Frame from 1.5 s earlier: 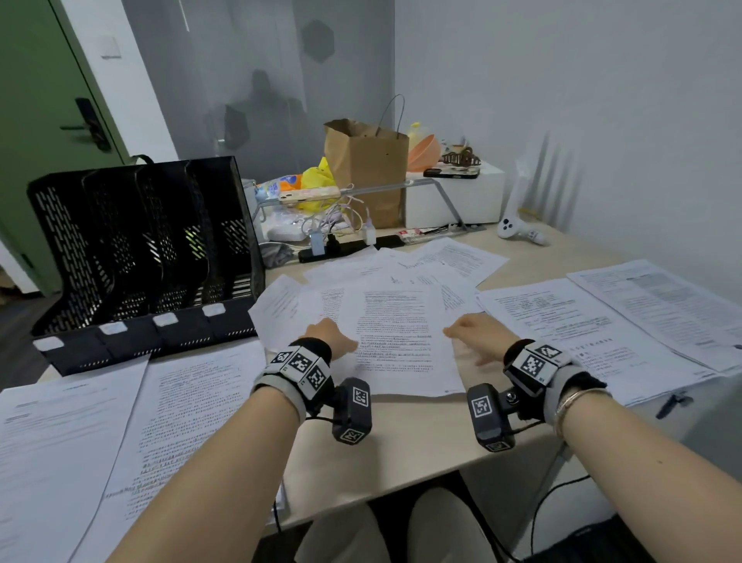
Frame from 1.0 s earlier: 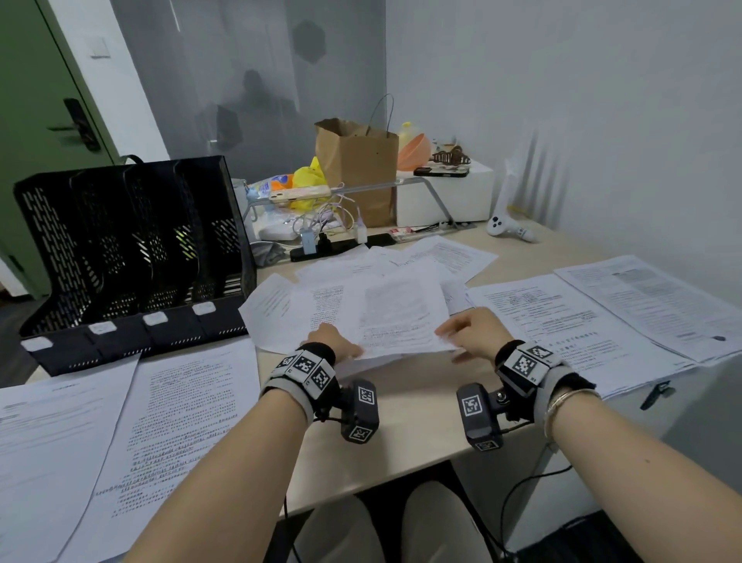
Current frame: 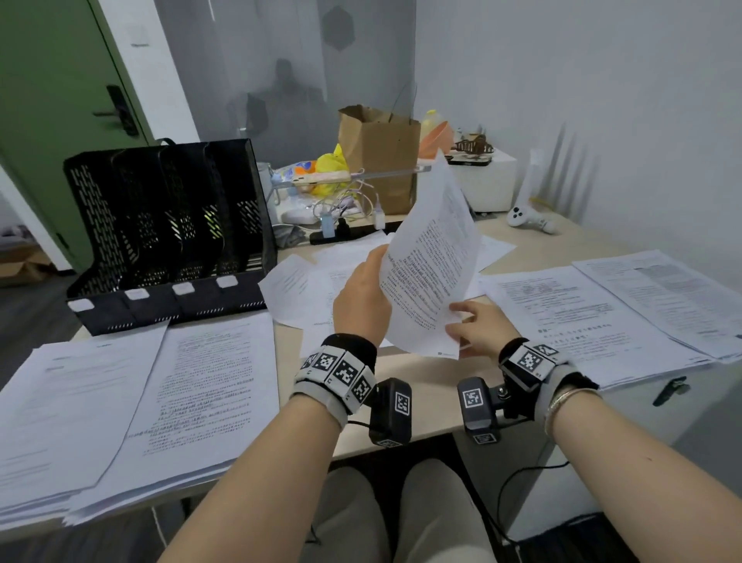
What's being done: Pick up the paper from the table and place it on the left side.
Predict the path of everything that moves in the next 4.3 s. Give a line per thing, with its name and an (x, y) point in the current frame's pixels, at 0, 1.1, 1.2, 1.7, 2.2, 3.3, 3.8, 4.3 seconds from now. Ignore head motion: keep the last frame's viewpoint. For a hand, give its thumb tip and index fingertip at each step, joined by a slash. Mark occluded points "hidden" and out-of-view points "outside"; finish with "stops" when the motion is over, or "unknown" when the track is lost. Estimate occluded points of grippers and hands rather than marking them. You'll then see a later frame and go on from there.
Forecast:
printed sheet with dense text: (429, 261) (238, 300) (227, 310) (157, 362) (186, 386) (185, 380) stops
printed sheet with dense text: hidden (210, 333) (210, 333) (210, 333) (210, 333) (326, 301) (338, 310) (268, 211)
left hand: (383, 276)/(390, 247) (179, 346)/(171, 304) (163, 356)/(174, 321) (87, 388)/(98, 375) (116, 399)/(122, 390) (315, 333)/(300, 338) (311, 334)/(310, 332) (252, 288)/(257, 268)
right hand: (450, 332)/(449, 307) (320, 321)/(297, 308) (303, 326)/(281, 318) (225, 376)/(222, 357) (254, 380)/(254, 367) (406, 333)/(411, 332) (417, 342)/(419, 342) (384, 276)/(390, 280)

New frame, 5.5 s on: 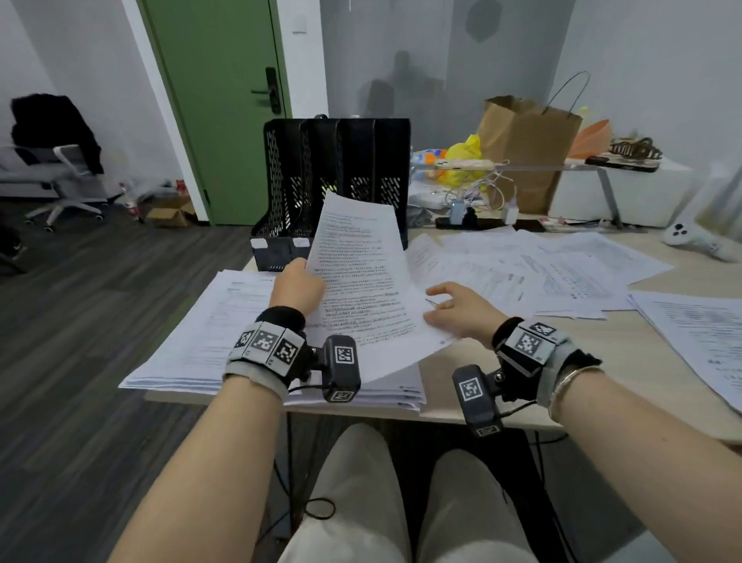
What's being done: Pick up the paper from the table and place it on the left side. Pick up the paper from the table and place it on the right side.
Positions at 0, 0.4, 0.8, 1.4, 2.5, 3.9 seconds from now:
printed sheet with dense text: (365, 284) (330, 322) (351, 322) (399, 301) stops
printed sheet with sparse text: (446, 267) (446, 267) (446, 267) (446, 267) (469, 207) (585, 175)
left hand: (313, 278)/(319, 274) (279, 299)/(260, 281) (292, 310)/(303, 312) (377, 309)/(365, 292) (412, 210)/(414, 202) (480, 224)/(454, 197)
right hand: (427, 316)/(426, 296) (391, 328)/(386, 315) (405, 340)/(403, 330) (435, 313)/(433, 310) (477, 295)/(470, 293) (575, 257)/(594, 228)

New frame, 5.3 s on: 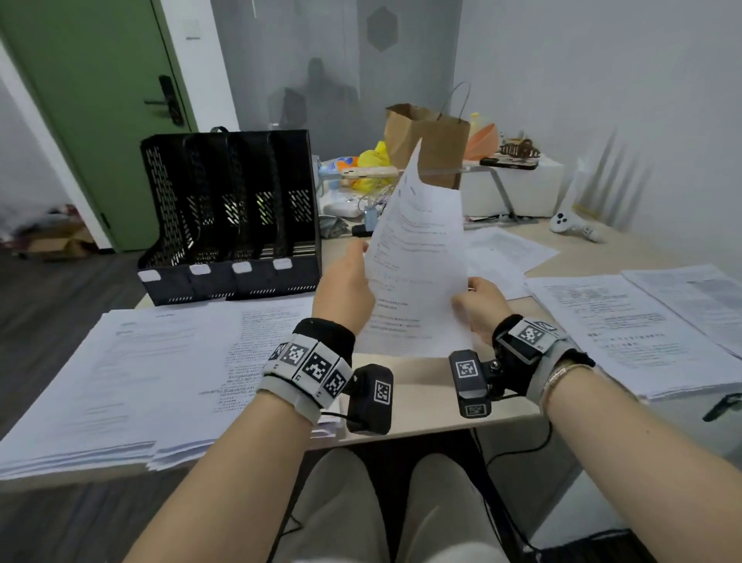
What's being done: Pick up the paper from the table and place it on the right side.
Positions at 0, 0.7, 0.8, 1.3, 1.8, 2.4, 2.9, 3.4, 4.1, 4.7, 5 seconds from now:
printed sheet with sparse text: (417, 267) (259, 273) (229, 281) (133, 331) (115, 365) (130, 365) (137, 371) stops
left hand: (361, 273)/(368, 249) (185, 295)/(188, 272) (150, 300)/(152, 281) (48, 346)/(52, 341) (22, 379)/(27, 375) (37, 379)/(38, 372) (172, 374)/(150, 353) (200, 360)/(176, 350) (380, 320)/(369, 298) (400, 336)/(381, 305) (401, 335)/(381, 305)
right hand: (457, 305)/(444, 294) (326, 278)/(310, 258) (297, 278)/(284, 258) (194, 322)/(196, 313) (182, 352)/(180, 338) (190, 376)/(193, 351) (213, 364)/(216, 339) (287, 342)/(297, 324) (415, 317)/(412, 306) (393, 315)/(414, 293) (408, 293)/(419, 292)

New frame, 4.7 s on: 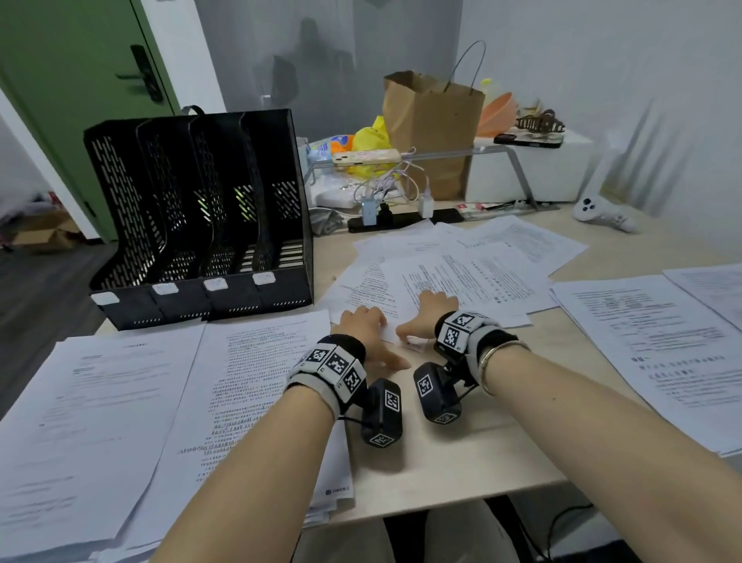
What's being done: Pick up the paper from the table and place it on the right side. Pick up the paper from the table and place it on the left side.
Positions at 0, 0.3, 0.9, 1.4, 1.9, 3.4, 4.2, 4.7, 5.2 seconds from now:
printed sheet with table and bold lines: (458, 284) (455, 284) (465, 296) (433, 279) (428, 258) (479, 231) (466, 314) (544, 267) outside
printed sheet with title and sparse text: hidden hidden hidden (374, 215) (337, 199) (437, 316) stops
left hand: (406, 364)/(382, 323) (407, 363)/(383, 323) (407, 289)/(393, 293) (336, 290)/(359, 265) (329, 293)/(336, 251) (402, 236)/(354, 226) (379, 314)/(382, 295) (436, 284)/(431, 267) (586, 287)/(559, 224)
right hand: (397, 337)/(421, 306) (414, 308)/(427, 305) (482, 343)/(477, 336) (469, 345)/(464, 334) (481, 307)/(485, 316) (547, 231)/(531, 246) (514, 331)/(519, 315) (610, 322)/(606, 316) (686, 336)/(671, 324)

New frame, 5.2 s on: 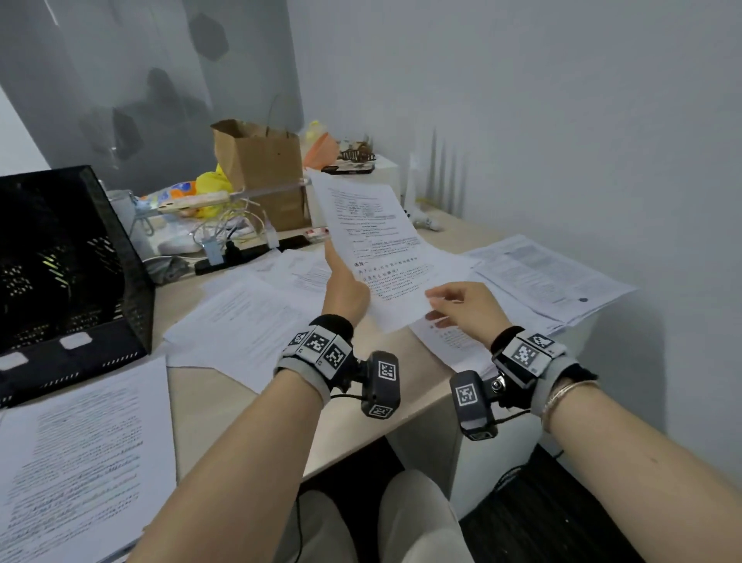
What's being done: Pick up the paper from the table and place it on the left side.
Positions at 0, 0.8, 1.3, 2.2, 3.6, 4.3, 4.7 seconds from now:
printed sheet with table and bold lines: (377, 250) (478, 307) (413, 318) stops
printed sheet with title and sparse text: (249, 327) (249, 327) (249, 327) (254, 325) (313, 289) (319, 224) (319, 247)
left hand: (361, 279)/(334, 235) (460, 351)/(440, 325) (417, 353)/(401, 316) (300, 375)/(284, 352) (267, 264)/(259, 253) (248, 240)/(260, 249) (259, 259)/(272, 253)
right hand: (434, 299)/(428, 293) (523, 342)/(518, 332) (459, 308)/(470, 297) (336, 357)/(336, 354) (401, 228)/(366, 209) (378, 305)/(396, 277) (389, 304)/(381, 294)

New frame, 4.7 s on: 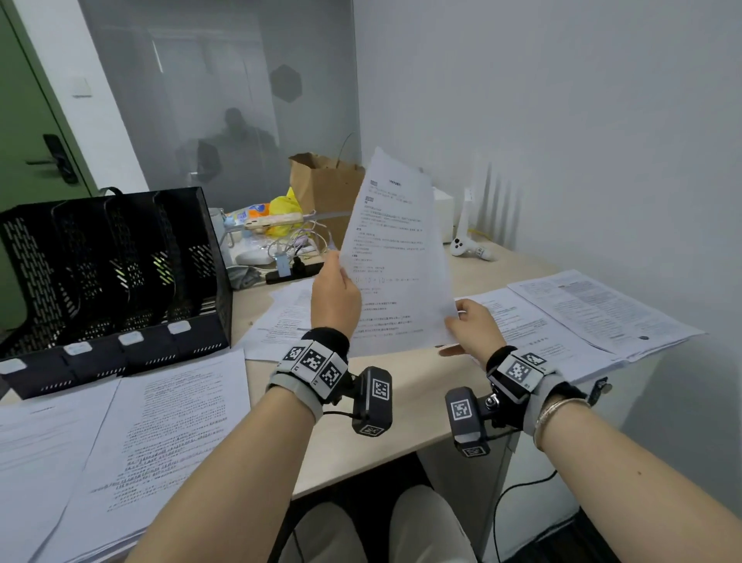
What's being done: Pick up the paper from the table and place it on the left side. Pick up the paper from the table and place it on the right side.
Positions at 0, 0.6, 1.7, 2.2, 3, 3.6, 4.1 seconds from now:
printed sheet with title and sparse text: (397, 261) (340, 278) (145, 367) (24, 451) (3, 479) stops
left hand: (343, 268)/(353, 264) (306, 318)/(293, 275) (47, 407)/(46, 378) outside (7, 470)/(12, 471) (242, 339)/(248, 342) (310, 349)/(308, 342)
right hand: (449, 319)/(441, 310) (395, 333)/(386, 320) (219, 362)/(215, 348) (108, 430)/(105, 421) (107, 415)/(114, 421) (319, 336)/(321, 332) (378, 343)/(382, 317)

